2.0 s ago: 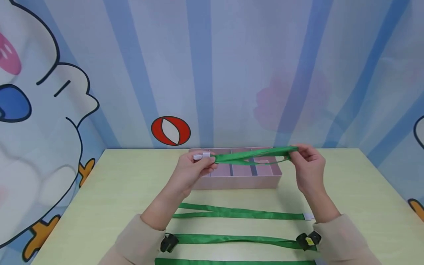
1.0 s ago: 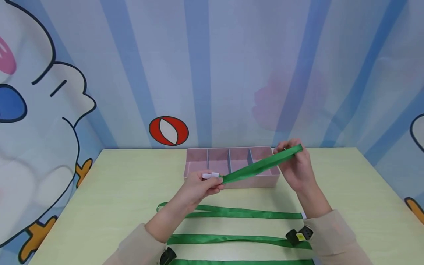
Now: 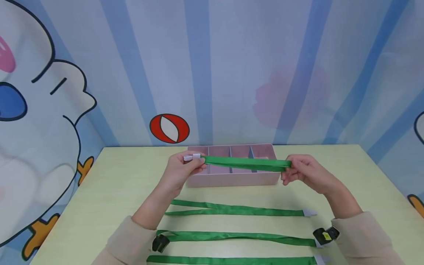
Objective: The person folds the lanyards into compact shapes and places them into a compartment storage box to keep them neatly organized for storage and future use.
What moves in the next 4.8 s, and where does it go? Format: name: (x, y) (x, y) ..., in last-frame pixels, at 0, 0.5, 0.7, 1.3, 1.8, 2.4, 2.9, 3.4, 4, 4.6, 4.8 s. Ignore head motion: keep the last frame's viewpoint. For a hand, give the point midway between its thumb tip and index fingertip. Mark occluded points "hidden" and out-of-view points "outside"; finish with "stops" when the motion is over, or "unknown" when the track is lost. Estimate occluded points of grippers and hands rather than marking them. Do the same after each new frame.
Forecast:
green lanyard with white clip: (242, 163) (240, 162) (241, 163) (243, 166) (245, 173) (245, 174) (244, 169) (246, 170) (250, 167) (259, 169) (263, 168)
left hand: (204, 156) (207, 157) (207, 157) (213, 159) (227, 163) (239, 166) (242, 166) (234, 161) (237, 162) (245, 170) (248, 170)
right hand: (280, 167) (273, 156) (275, 161) (275, 160) (261, 163) (243, 164) (243, 165) (251, 162) (250, 158) (258, 153) (262, 147)

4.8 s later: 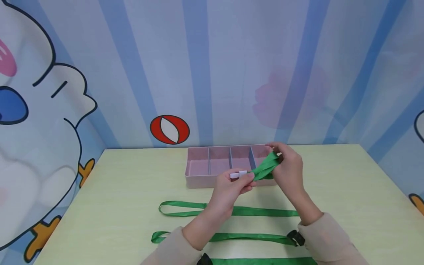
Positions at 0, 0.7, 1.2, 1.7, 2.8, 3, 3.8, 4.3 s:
green lanyard with white clip: (263, 168) (251, 169) (252, 169) (249, 168) (252, 168) (252, 169) (250, 166) (248, 158)
left hand: (248, 170) (234, 163) (236, 159) (236, 157) (237, 160) (236, 160) (234, 158) (232, 155)
right hand: (262, 148) (257, 170) (261, 177) (261, 179) (265, 175) (263, 173) (265, 169) (262, 154)

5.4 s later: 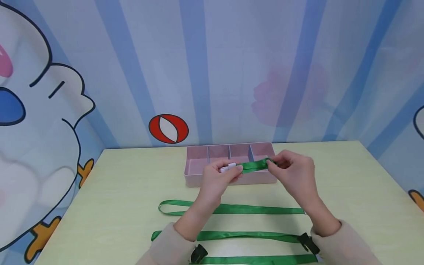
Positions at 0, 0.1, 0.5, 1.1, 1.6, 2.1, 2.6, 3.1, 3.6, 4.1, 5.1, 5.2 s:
green lanyard with white clip: (251, 166) (252, 167) (253, 167) (251, 168) (251, 165) (252, 164) (252, 165) (247, 170) (245, 175) (244, 174) (228, 161) (227, 160)
left hand: (239, 163) (240, 164) (244, 164) (246, 162) (248, 164) (250, 165) (245, 161) (242, 168) (242, 176) (241, 174) (225, 161) (224, 160)
right hand: (264, 161) (264, 162) (259, 163) (250, 161) (251, 163) (250, 160) (251, 161) (251, 165) (248, 170) (247, 167) (269, 145) (270, 145)

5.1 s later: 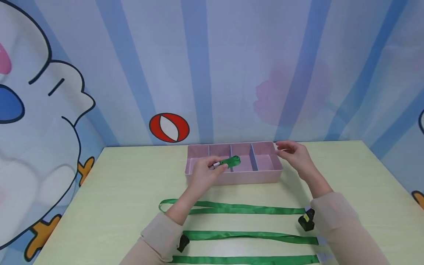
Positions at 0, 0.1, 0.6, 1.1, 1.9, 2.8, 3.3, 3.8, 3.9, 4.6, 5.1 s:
green lanyard with white clip: (229, 162) (228, 160) (218, 156) (207, 152) (200, 151) (206, 160) (206, 159) (203, 162) (203, 162) (199, 163) (199, 163)
left hand: (226, 162) (224, 161) (215, 158) (206, 153) (199, 151) (204, 159) (204, 158) (203, 157) (203, 154) (179, 155) (173, 183)
right hand: (271, 146) (272, 146) (271, 150) (271, 150) (271, 151) (271, 150) (272, 150) (272, 151) (272, 151) (282, 151) (289, 178)

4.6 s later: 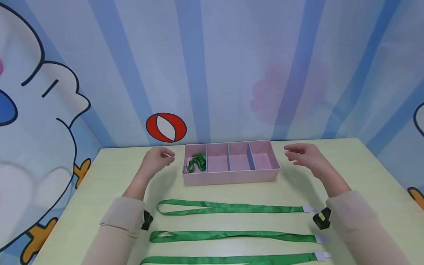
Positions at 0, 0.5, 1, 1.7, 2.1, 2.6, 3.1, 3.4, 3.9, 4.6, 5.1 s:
green lanyard with white clip: (234, 208) (234, 208) (234, 208) (235, 202) (240, 194) (240, 188) (239, 185) (238, 184) (242, 183) (244, 178) (245, 175)
left hand: (177, 155) (171, 183) (174, 196) (168, 196) (167, 189) (162, 183) (157, 188) (159, 185) (158, 185) (163, 182) (162, 179)
right hand: (279, 148) (286, 175) (289, 201) (299, 198) (309, 188) (309, 184) (310, 178) (311, 173) (315, 171) (319, 167) (323, 167)

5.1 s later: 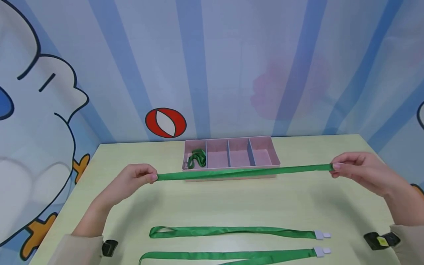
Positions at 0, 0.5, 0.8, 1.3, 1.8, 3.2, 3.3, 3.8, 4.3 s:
green lanyard with white clip: (245, 172) (245, 172) (245, 168) (246, 173) (245, 181) (245, 193) (244, 192) (250, 192) (248, 188)
left hand: (161, 176) (162, 173) (163, 169) (167, 166) (180, 167) (235, 165) (237, 165) (243, 169) (245, 171)
right hand: (324, 164) (325, 164) (325, 162) (323, 158) (310, 155) (254, 161) (251, 161) (244, 165) (242, 155)

